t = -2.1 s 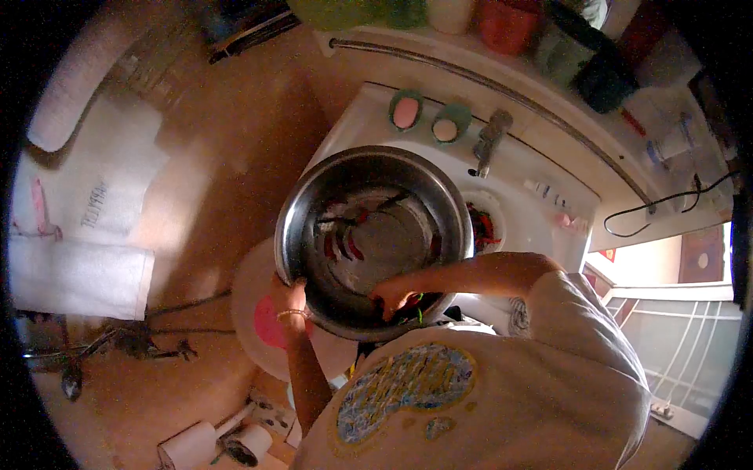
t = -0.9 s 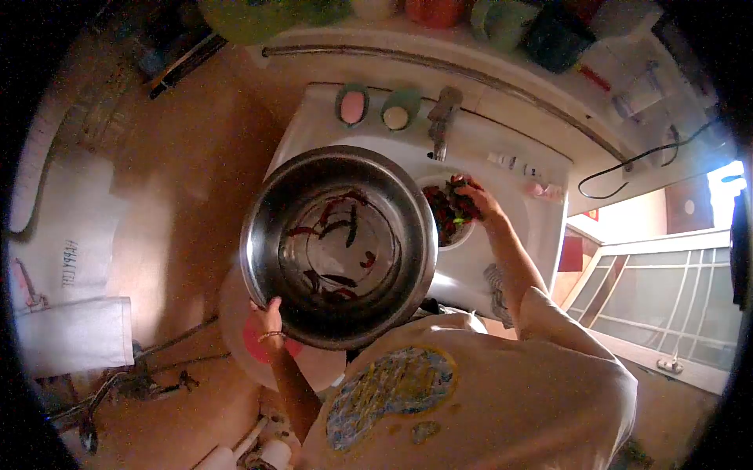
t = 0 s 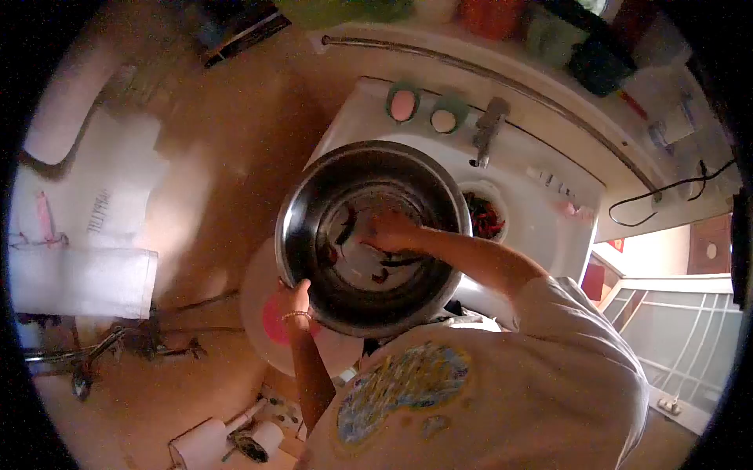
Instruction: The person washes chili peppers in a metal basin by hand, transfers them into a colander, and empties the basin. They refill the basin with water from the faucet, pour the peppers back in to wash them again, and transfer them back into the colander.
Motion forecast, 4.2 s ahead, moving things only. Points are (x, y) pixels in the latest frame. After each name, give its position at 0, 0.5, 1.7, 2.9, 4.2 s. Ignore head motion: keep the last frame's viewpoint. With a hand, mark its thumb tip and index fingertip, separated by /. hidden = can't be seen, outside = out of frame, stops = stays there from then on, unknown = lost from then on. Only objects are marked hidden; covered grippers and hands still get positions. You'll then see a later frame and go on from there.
left hand: (305, 282)/(280, 281) (304, 281)/(287, 274) (304, 285)/(280, 284) (303, 286)/(283, 281) (315, 285)/(301, 286)
right hand: (372, 230)/(369, 214) (357, 317)/(347, 302) (370, 220)/(360, 202) (389, 294)/(391, 286) (409, 177)/(405, 164)

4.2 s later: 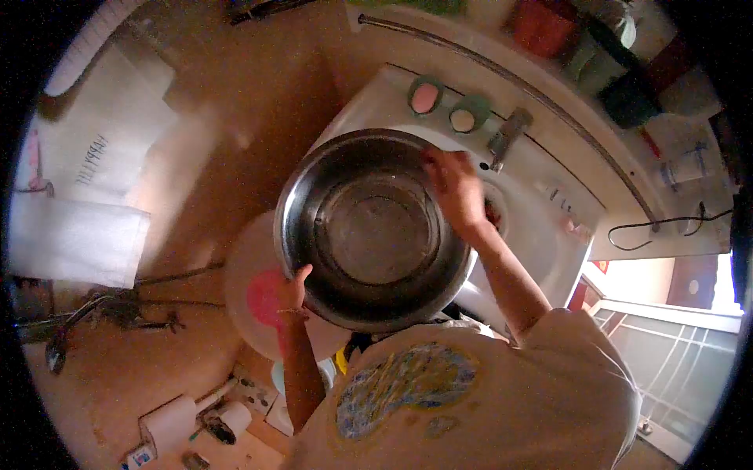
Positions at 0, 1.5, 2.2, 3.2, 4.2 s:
large stainless steel basin: (376, 229) (408, 447) outside outside (350, 454)
left hand: (308, 270)/(292, 269) outside outside outside outside
right hand: (434, 169)/(432, 154) (426, 457)/(399, 452) outside (418, 447)/(414, 438) (514, 396)/(517, 388)

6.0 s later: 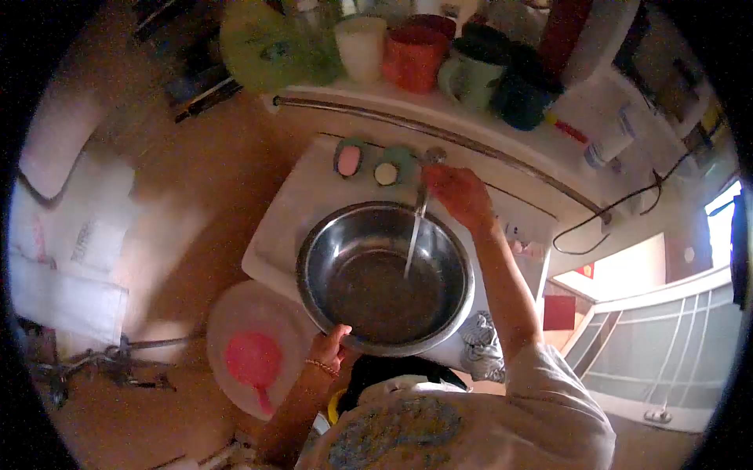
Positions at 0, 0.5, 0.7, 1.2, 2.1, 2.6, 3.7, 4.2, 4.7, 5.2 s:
large stainless steel basin: (385, 277) (363, 277) (364, 277) (362, 274) (380, 265) (379, 268) (386, 269) stops
white plastic colander: hidden (447, 276) (451, 273) (510, 276) (411, 249) (454, 261) (510, 278) (504, 279) (521, 268) (536, 266)
red and green chili peppers: hidden hidden hidden (511, 278) (366, 275) (375, 264) (387, 263) stops
left hand: (348, 329)/(346, 328) (311, 316)/(307, 318) (308, 315)/(305, 317) (308, 311)/(304, 315) (334, 301)/(334, 302) (334, 299)/(329, 299) stops
right hand: (451, 174)/(442, 171) (435, 295)/(431, 300) (444, 289)/(447, 299) (535, 294)/(540, 309) (415, 283)/(394, 261) (493, 289)/(512, 272) (526, 294)/(553, 287) (515, 283)/(518, 270) (512, 263)/(526, 241) (517, 250)/(524, 240)

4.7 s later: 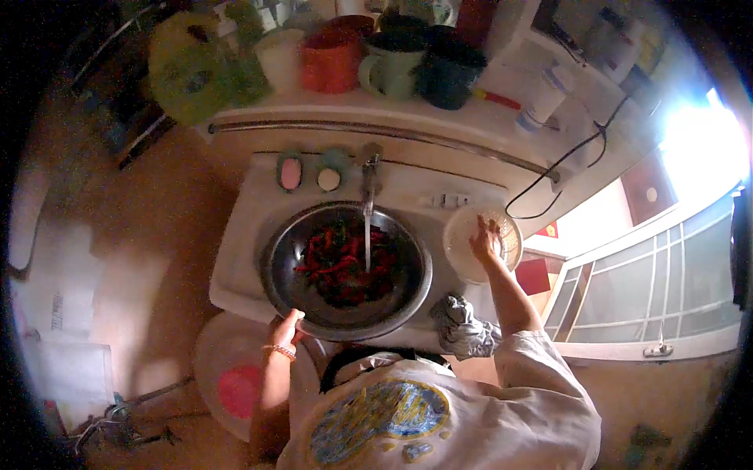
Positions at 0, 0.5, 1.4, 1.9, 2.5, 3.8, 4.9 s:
large stainless steel basin: (346, 270) (346, 271) (337, 271) (332, 280) (326, 305) stops
white plastic colander: (482, 243) (497, 237) stops
red and green chili peppers: (347, 262) (347, 263) (329, 275) (327, 269) (319, 313) (326, 308) (315, 303)
left hand: (300, 313)/(299, 312) (300, 313)/(298, 311) (297, 314)/(297, 311) (291, 324)/(291, 322) (295, 365)/(281, 371) (300, 369)/(285, 364) (298, 374)/(281, 365)
right hand: (472, 240)/(481, 216) (473, 226)/(479, 215) (344, 220)/(339, 210) (340, 254)/(327, 231) (311, 315)/(296, 290) (329, 314)/(313, 308) (334, 308)/(307, 315)

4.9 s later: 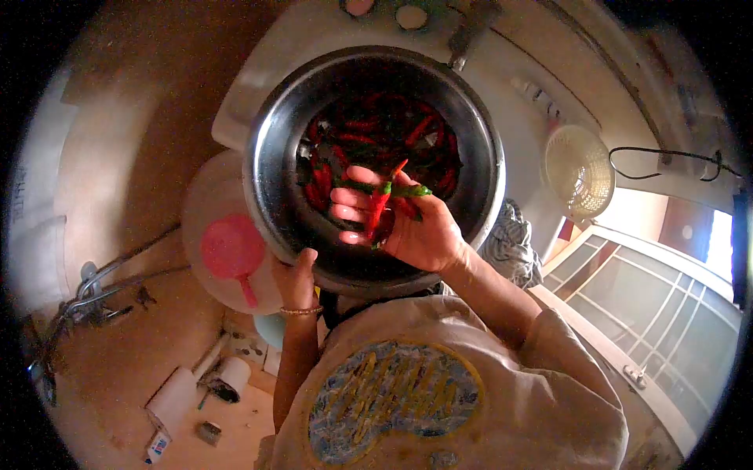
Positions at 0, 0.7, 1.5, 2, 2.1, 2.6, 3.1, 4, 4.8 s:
red and green chili peppers: (379, 159) (382, 162) (384, 165) (377, 167) (377, 161) (373, 166) (373, 161) (384, 149) (396, 143)
right hand: (406, 174)/(359, 174) (390, 187)/(356, 188) (414, 161)/(367, 154) (401, 177)/(399, 133) (372, 230)/(369, 169) (337, 219)/(321, 179) (346, 186)/(329, 148) (354, 216)/(335, 181) (378, 220)/(349, 199)

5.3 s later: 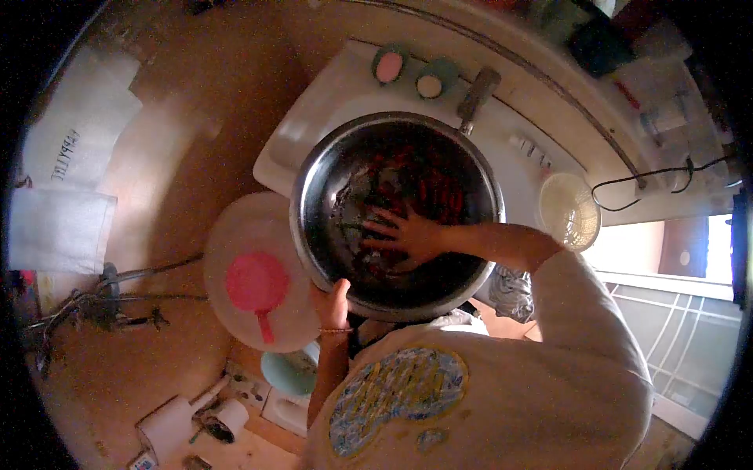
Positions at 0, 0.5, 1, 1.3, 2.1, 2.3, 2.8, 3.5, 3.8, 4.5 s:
red and green chili peppers: (412, 200) (409, 201) (405, 222) (402, 226) (405, 223) (403, 222) (388, 219) (391, 210) (390, 208) (397, 209)
right hand: (396, 261)/(370, 244) (374, 241)/(353, 228) (398, 185)/(395, 187) (425, 180)/(412, 193) (420, 202)/(407, 202) (408, 199)/(402, 207) (404, 274)/(377, 229) (382, 243)/(366, 210) (379, 228)/(367, 199) (372, 258)/(352, 240)

